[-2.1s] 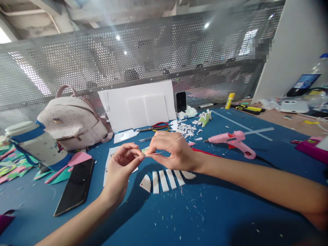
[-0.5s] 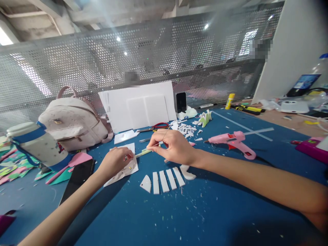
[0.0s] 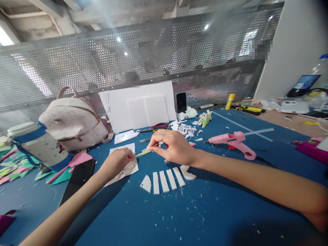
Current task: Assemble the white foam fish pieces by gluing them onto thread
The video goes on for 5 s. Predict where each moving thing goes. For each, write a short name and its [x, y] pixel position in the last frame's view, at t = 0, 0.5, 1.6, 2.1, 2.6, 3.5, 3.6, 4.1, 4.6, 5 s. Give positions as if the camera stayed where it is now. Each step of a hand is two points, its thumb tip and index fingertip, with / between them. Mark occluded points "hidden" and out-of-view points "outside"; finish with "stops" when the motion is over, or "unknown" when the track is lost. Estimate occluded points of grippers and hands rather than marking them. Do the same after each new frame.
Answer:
thin silver wire: [163, 138] [163, 138] [161, 139] [161, 139] [160, 140] [161, 144] [162, 145] [158, 145] [156, 146] [153, 147]
left hand: [135, 160]/[132, 159] [134, 162]/[130, 161] [145, 155]/[144, 156] [145, 155]/[144, 156] [146, 157]/[145, 157] [146, 157]/[144, 157] [146, 157]/[145, 157] [149, 159]/[145, 163] [151, 162]/[148, 164] [151, 164]/[144, 168]
right hand: [149, 148]/[152, 150] [149, 149]/[151, 150] [149, 151]/[151, 152] [149, 150]/[151, 151] [149, 152]/[151, 153] [149, 152]/[152, 154] [149, 152]/[152, 155] [151, 154]/[153, 157] [150, 158]/[152, 160] [150, 159]/[152, 162]

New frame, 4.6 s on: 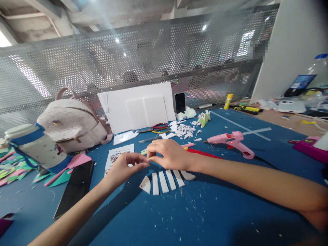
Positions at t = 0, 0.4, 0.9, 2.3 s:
left hand: [150, 163]/[147, 164] [150, 165]/[143, 168] [146, 160]/[141, 165] [128, 168]/[125, 166]
right hand: [149, 159]/[151, 161] [149, 160]/[151, 163] [150, 146]/[154, 149] [149, 148]/[152, 150]

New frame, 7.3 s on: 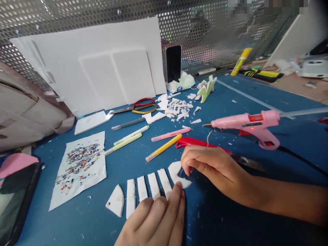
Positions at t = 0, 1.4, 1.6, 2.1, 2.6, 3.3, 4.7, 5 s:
thin silver wire: [208, 143] [215, 144] [214, 144] [216, 145] [219, 145] [218, 150] [221, 151] [198, 146]
left hand: [177, 225]/[183, 194] [177, 227]/[183, 195] [174, 224]/[183, 195] [174, 225]/[183, 194] [176, 226]/[183, 194] [176, 227]/[183, 195] [197, 245]/[183, 198] [197, 245]/[183, 199]
right hand: [188, 160]/[192, 176] [186, 160]/[188, 174] [186, 162]/[190, 176] [187, 162]/[189, 175] [187, 163]/[190, 176] [186, 164]/[189, 177] [177, 170]/[179, 175] [178, 167]/[177, 172]

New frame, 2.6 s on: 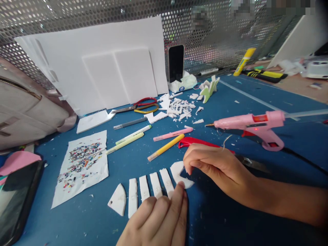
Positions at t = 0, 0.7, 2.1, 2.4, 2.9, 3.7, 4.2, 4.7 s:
thin silver wire: [223, 145] [222, 151] [226, 151] [202, 146] [185, 153] stops
left hand: [180, 226]/[186, 194] [180, 227]/[186, 195] [201, 245]/[186, 198] [201, 245]/[186, 199] outside/[186, 199] outside/[186, 199] [201, 244]/[186, 200] [180, 237]/[189, 204]
right hand: [191, 163]/[194, 176] [190, 164]/[193, 177] [180, 170]/[182, 175] [181, 166]/[180, 172] [180, 167]/[179, 178] [183, 170]/[181, 181] [182, 171]/[181, 181] [181, 172]/[180, 179]

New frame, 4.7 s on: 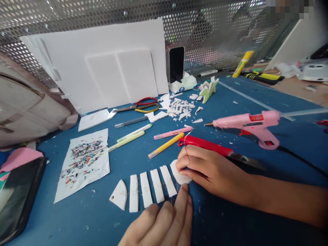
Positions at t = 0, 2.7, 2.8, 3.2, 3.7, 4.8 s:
thin silver wire: [186, 150] [135, 151] [135, 151] hidden hidden hidden
yellow pen: [167, 145] [167, 145] [167, 145] [164, 144] [170, 147] [176, 164]
right hand: [180, 168]/[180, 174] [160, 140]/[159, 143] [158, 140]/[157, 143] [162, 148]/[160, 151] [167, 153]/[163, 157] [167, 223]/[149, 171]

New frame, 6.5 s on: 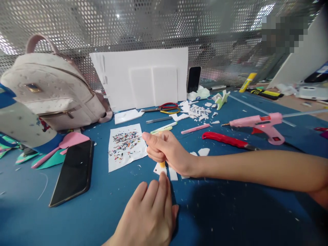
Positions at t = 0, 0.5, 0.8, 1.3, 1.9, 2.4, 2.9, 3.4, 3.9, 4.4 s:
yellow pen: [161, 153] [163, 160] [164, 158] [162, 159] [174, 146] [179, 155] [178, 156] stops
right hand: [140, 137]/[168, 153] [139, 142]/[169, 156] [139, 134]/[169, 149] [134, 139]/[167, 153] [153, 126]/[179, 144] [167, 134]/[188, 153] [166, 138]/[187, 158] [164, 139]/[186, 159] [163, 143]/[186, 159] [163, 142]/[186, 158]

